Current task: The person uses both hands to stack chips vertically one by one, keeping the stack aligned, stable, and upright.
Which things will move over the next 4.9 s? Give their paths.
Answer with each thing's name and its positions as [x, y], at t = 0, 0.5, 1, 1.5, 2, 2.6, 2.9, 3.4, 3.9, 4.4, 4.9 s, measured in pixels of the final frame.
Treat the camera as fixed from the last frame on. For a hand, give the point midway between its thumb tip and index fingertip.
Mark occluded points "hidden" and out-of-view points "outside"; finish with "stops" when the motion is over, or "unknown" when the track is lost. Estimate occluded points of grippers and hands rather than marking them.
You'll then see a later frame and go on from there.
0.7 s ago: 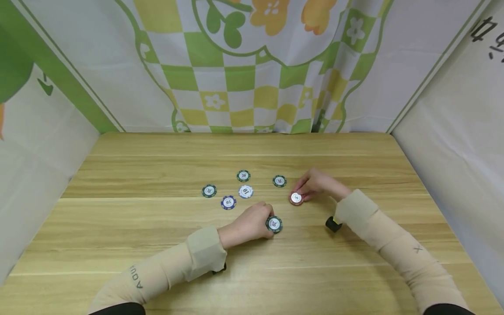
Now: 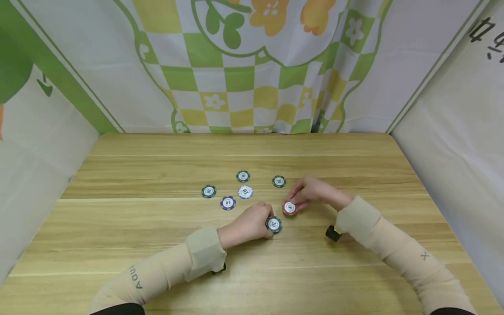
red poker chip: [290, 207] [284, 214] [282, 219] [278, 222] [276, 224] stops
right hand: [283, 200] [278, 207] [275, 211] [273, 214] [271, 216] [269, 216] [270, 217] [270, 217] [271, 208] [272, 194] [273, 185]

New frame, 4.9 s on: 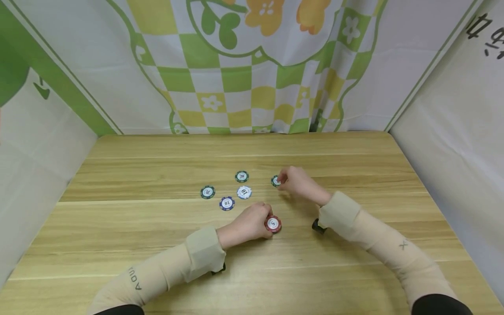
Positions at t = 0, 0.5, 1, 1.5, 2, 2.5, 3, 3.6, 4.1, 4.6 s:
green poker chip: [277, 181] [278, 181] [277, 181] [278, 183] [282, 183] [284, 184] [286, 191] [287, 200] [288, 205] [285, 210]
right hand: [271, 185] [272, 180] [270, 179] [271, 184] [273, 183] [277, 181] [279, 185] [281, 194] [280, 198] [279, 203]

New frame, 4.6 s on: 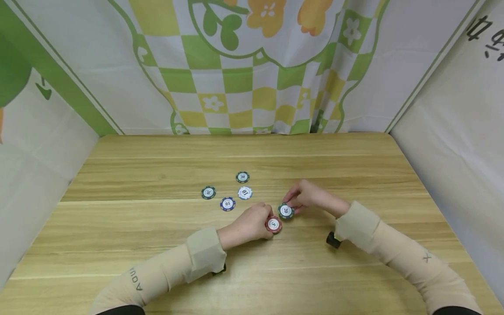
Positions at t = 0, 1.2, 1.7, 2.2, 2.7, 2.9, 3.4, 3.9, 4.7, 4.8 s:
green poker chip: [286, 211] [280, 219] [277, 223] stops
right hand: [279, 203] [274, 212] [271, 215] [270, 216] [269, 216] [269, 214] [269, 222] [269, 225] stops

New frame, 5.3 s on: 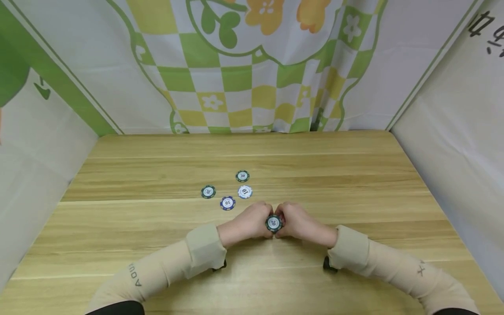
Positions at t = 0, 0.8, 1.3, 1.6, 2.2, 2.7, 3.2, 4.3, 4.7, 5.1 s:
white poker chip: [245, 192] [245, 192] [245, 192] [245, 192] [247, 192] [248, 192] [247, 192] [248, 198] [254, 202] [259, 207]
left hand: [264, 227] [261, 193] [249, 186] [244, 186] [242, 190] [241, 191] [242, 192] [243, 190] [247, 194] [253, 200]

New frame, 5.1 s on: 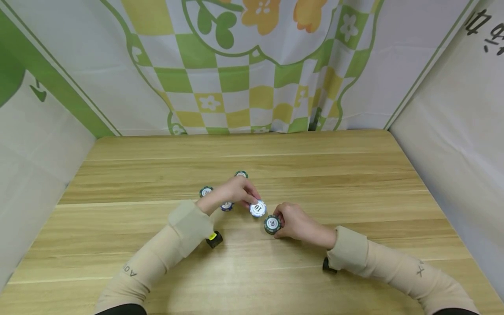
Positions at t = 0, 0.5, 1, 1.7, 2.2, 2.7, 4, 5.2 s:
white poker chip: [257, 208] [265, 215] [267, 219] [270, 222] stops
left hand: [251, 201] [257, 207] [260, 211] [263, 215] [263, 216] [263, 216] [264, 224] [251, 184]

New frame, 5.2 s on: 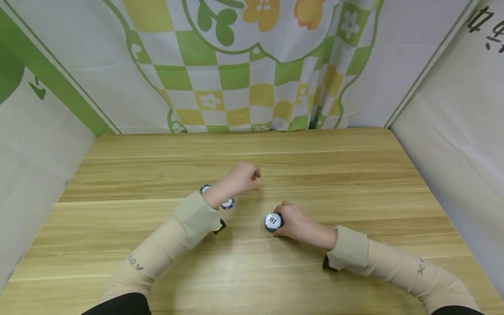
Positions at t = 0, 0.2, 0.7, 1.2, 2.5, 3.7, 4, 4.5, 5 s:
green poker chip: [242, 175] [242, 175] [242, 175] [243, 175] [244, 174] [244, 175] [244, 177] [247, 184] [253, 191]
left hand: [251, 182] [249, 178] [240, 170] [236, 175] [237, 178] [237, 172] [237, 172] [239, 178] [246, 184]

